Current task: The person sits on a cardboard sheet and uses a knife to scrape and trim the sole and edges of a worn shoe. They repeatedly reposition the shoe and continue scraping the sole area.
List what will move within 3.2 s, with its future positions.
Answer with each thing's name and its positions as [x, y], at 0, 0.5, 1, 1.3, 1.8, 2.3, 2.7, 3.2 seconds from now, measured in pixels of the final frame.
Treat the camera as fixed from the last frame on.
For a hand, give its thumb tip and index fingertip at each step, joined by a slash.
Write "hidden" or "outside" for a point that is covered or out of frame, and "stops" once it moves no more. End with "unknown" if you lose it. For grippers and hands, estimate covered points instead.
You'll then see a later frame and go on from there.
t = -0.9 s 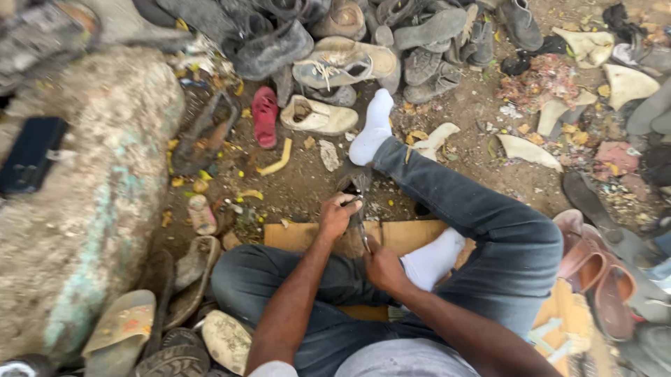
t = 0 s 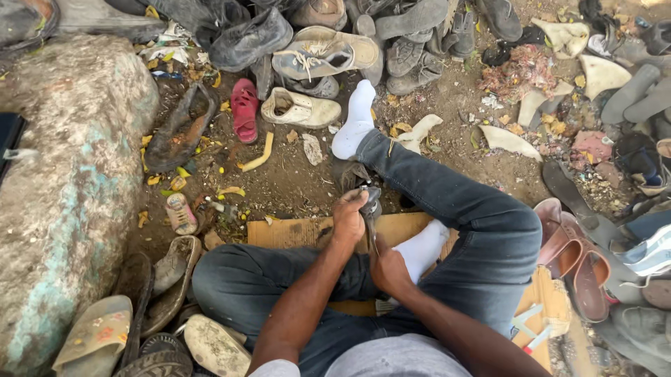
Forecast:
worn dark shoe: [363, 195] [365, 193] [373, 194] [375, 200] [365, 187] [318, 191] [300, 184] [300, 184]
knife with a blue handle: [373, 239] [371, 231] [371, 229] [374, 230] [396, 235] [382, 211] [340, 194] [326, 183]
left hand: [366, 195]/[366, 191] [364, 190]/[366, 188] [380, 185]/[384, 181] [365, 207]/[369, 202] [362, 204]/[361, 203] [352, 193]/[349, 184] [336, 174]/[340, 177] [319, 165]/[323, 167]
right hand: [375, 253]/[379, 236] [367, 242]/[366, 240] [366, 229]/[364, 225] [371, 239]/[369, 227] [400, 264]/[398, 243] [391, 240]/[387, 221] [352, 216]/[348, 211] [338, 200]/[333, 198]

